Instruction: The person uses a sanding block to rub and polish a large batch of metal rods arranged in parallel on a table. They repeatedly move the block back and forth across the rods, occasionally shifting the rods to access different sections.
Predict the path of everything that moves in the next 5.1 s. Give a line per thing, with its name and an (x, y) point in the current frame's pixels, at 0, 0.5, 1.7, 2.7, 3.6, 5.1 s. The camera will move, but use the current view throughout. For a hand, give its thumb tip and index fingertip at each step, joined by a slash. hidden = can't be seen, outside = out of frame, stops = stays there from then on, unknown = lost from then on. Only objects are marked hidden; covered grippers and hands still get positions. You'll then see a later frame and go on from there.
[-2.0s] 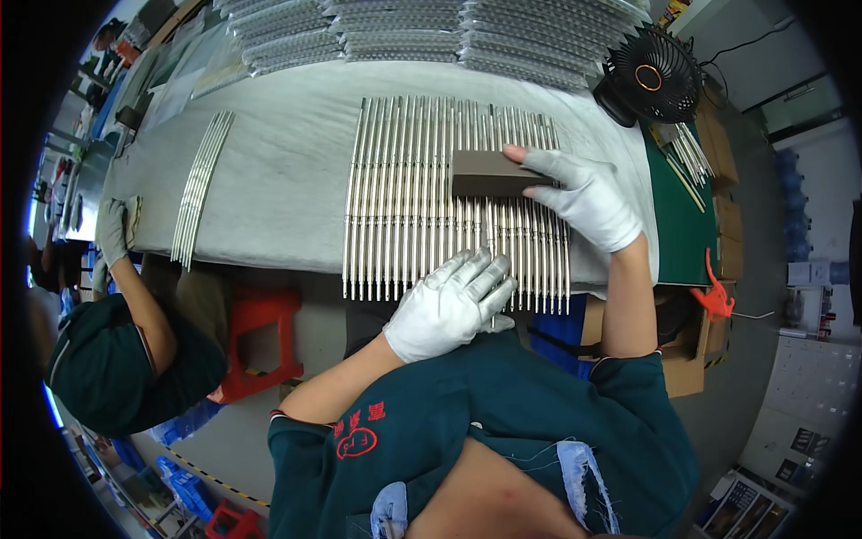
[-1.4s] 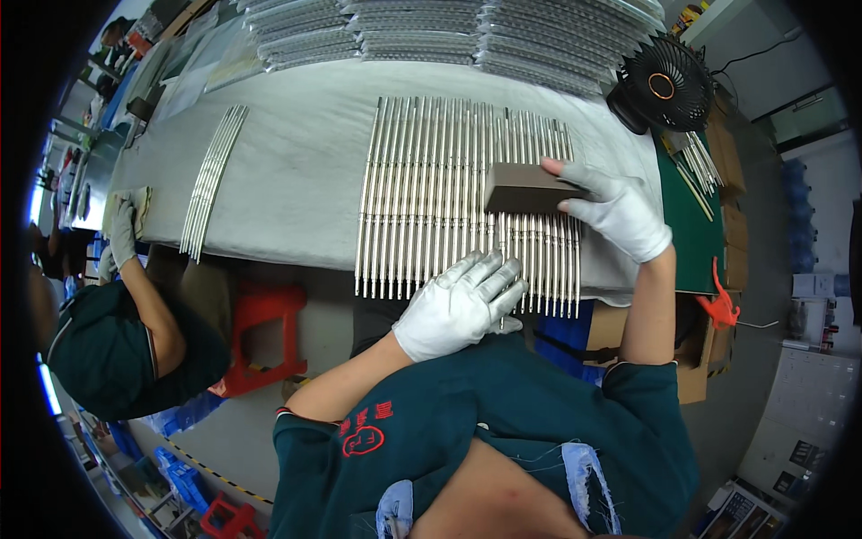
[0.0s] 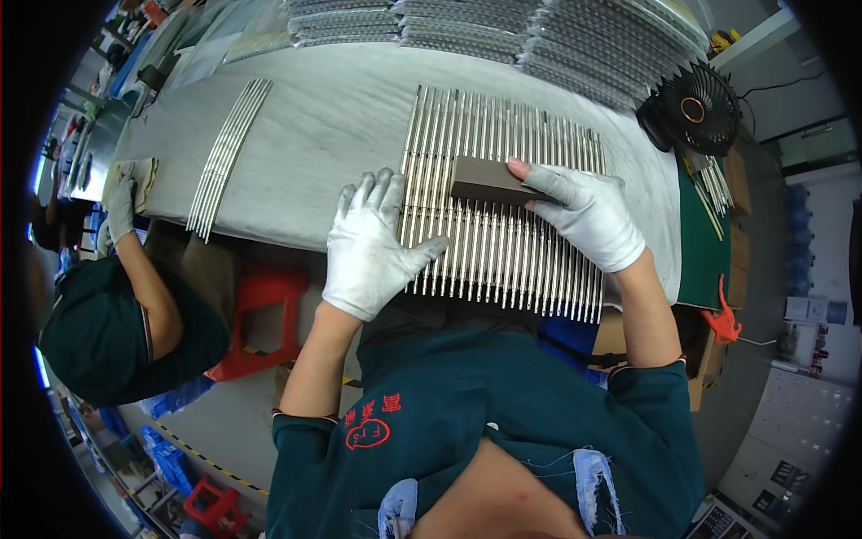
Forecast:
brown sanding block: (496, 182) (531, 194) (605, 88) (585, 83) (582, 85) (476, 143)
left hand: (436, 240)/(390, 175) (437, 243)/(389, 178) (432, 304)/(416, 204) (474, 312)/(461, 216) (496, 325)/(501, 231) (497, 269)/(470, 177)
right hand: (540, 207)/(519, 167) (558, 216)/(539, 176) (608, 118)/(642, 90) (591, 113)/(621, 79) (587, 114)/(616, 80) (525, 166)/(496, 132)

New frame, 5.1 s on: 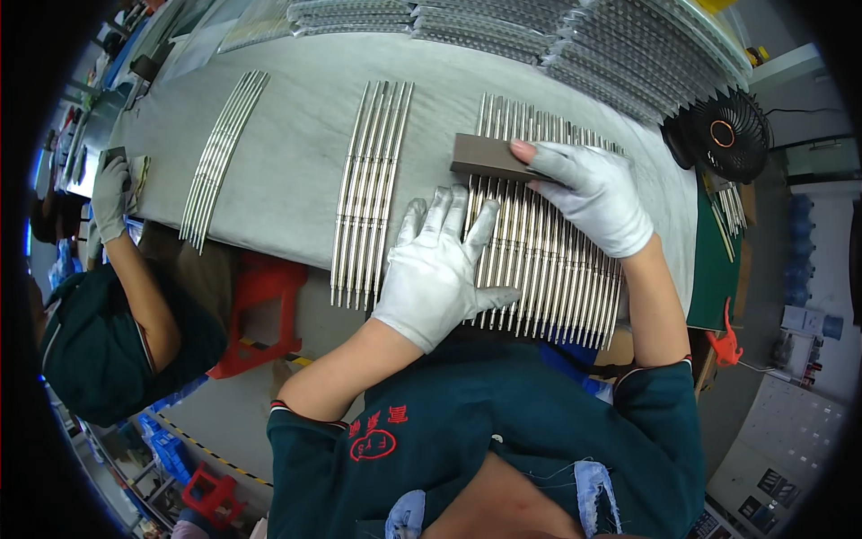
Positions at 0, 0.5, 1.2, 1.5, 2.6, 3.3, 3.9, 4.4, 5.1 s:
brown sanding block: (496, 158) (512, 157) (609, 96) (638, 96) (631, 96) (645, 94) (691, 102) (689, 101) (684, 99)
batch of shiny metal rods: (512, 214) (514, 217) (513, 214) (485, 211) (520, 219) (496, 215) (505, 213) (470, 207) (467, 207)
left hand: (510, 291)/(486, 193) (509, 289)/(480, 193) (512, 349)/(525, 253) (477, 341)/(481, 243) (522, 346)/(539, 257) (492, 347)/(511, 251) (513, 351)/(529, 262) (568, 357)/(600, 280) (557, 358)/(586, 278)
right hand: (546, 185)/(519, 148) (553, 182)/(529, 147) (612, 133)/(644, 97) (636, 128)/(675, 100) (624, 133)/(673, 106) (637, 133)/(686, 107) (680, 128)/(712, 117) (684, 129)/(707, 115) (681, 128)/(699, 114)

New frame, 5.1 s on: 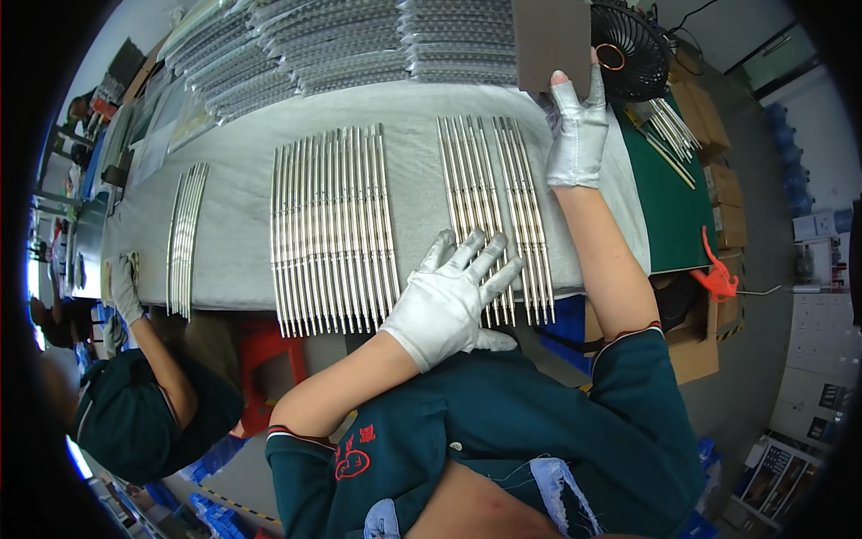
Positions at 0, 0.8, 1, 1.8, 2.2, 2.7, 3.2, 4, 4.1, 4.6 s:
brown sanding block: (552, 43) (552, 43) (553, 44) (505, 182) (527, 168) (474, 171) (490, 197) (531, 53) (553, 53) (553, 51)
left hand: (509, 345)/(515, 257) (486, 342)/(477, 251) (521, 324)/(504, 232) (533, 303)/(503, 219) (534, 303)/(507, 220) (531, 302)/(503, 219) (532, 302)/(503, 228) (553, 334)/(563, 255) (547, 339)/(562, 262) (516, 347)/(526, 266)
right hand: (553, 72)/(583, 51) (550, 74)/(585, 48) (551, 73)/(583, 48) (548, 195)/(518, 157) (551, 183)/(524, 147) (525, 180)/(494, 144) (542, 206)/(514, 171) (540, 91)/(577, 48) (553, 86)/(596, 47) (553, 85)/(596, 45)

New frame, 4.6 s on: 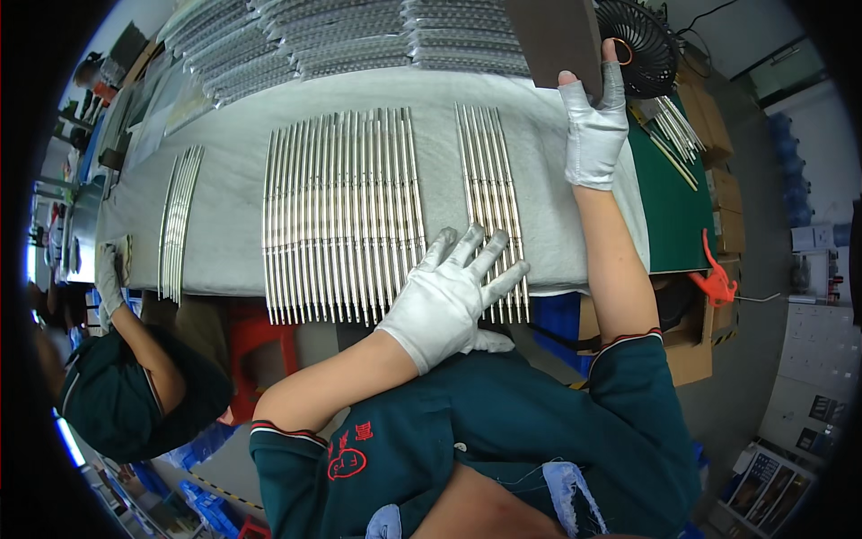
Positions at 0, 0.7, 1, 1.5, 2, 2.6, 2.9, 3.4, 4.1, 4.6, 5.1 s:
brown sanding block: (558, 42) (550, 42) (506, 55) (358, 74) (350, 83) (350, 83) (350, 83) (350, 83) (348, 66) (355, 60) (505, 55)
batch of shiny metal rods: (385, 214) (381, 212) (373, 216) (371, 215) (371, 216) (377, 213) (385, 212) (393, 210) (396, 211) (398, 211) (411, 208)
left hand: (509, 342)/(522, 259) (476, 336)/(476, 247) (358, 275)/(315, 203) (339, 256)/(288, 203) (343, 257)/(292, 204) (342, 260)/(292, 209) (337, 259)/(292, 203) (339, 259)/(295, 203) (345, 259)/(297, 206) (313, 208)/(275, 183) (352, 200)/(315, 176)
right hand: (556, 75)/(603, 38) (551, 80)/(597, 42) (514, 81)/(538, 40) (388, 78)/(378, 48) (393, 176)/(377, 117) (487, 250)/(463, 197) (376, 278)/(334, 226) (414, 243)/(381, 192) (375, 68)/(362, 47) (384, 65)/(368, 37) (528, 82)/(541, 47)

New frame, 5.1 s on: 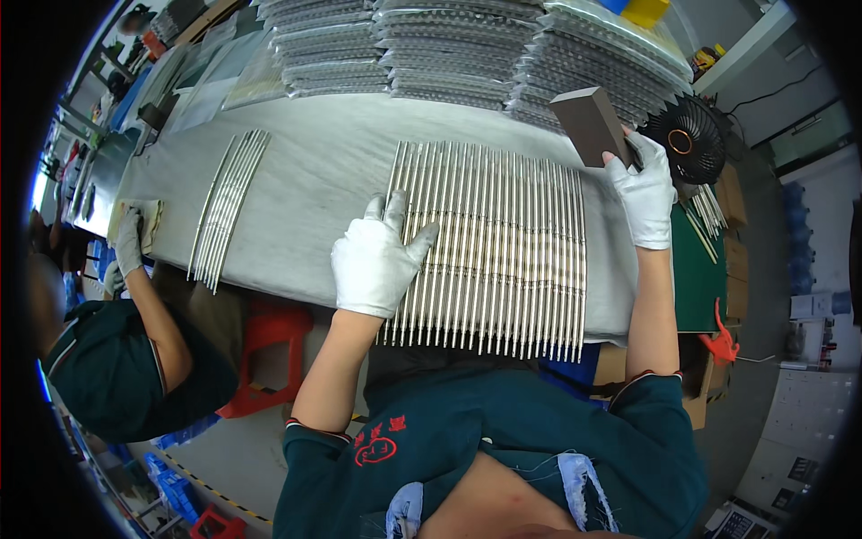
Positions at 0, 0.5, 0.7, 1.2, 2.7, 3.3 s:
brown sanding block: (591, 127) (586, 143) (587, 148) (590, 146) (512, 135) (437, 143)
batch of shiny metal rods: (485, 248) (483, 245) (483, 245) (482, 243) (471, 244) (467, 252)
left hand: (430, 229)/(393, 196) (461, 265)/(449, 199) unknown
right hand: (603, 154)/(620, 125) (604, 166)/(613, 132) (602, 170)/(613, 135) (603, 169)/(620, 128) (535, 158)/(542, 104) (470, 153)/(443, 118)

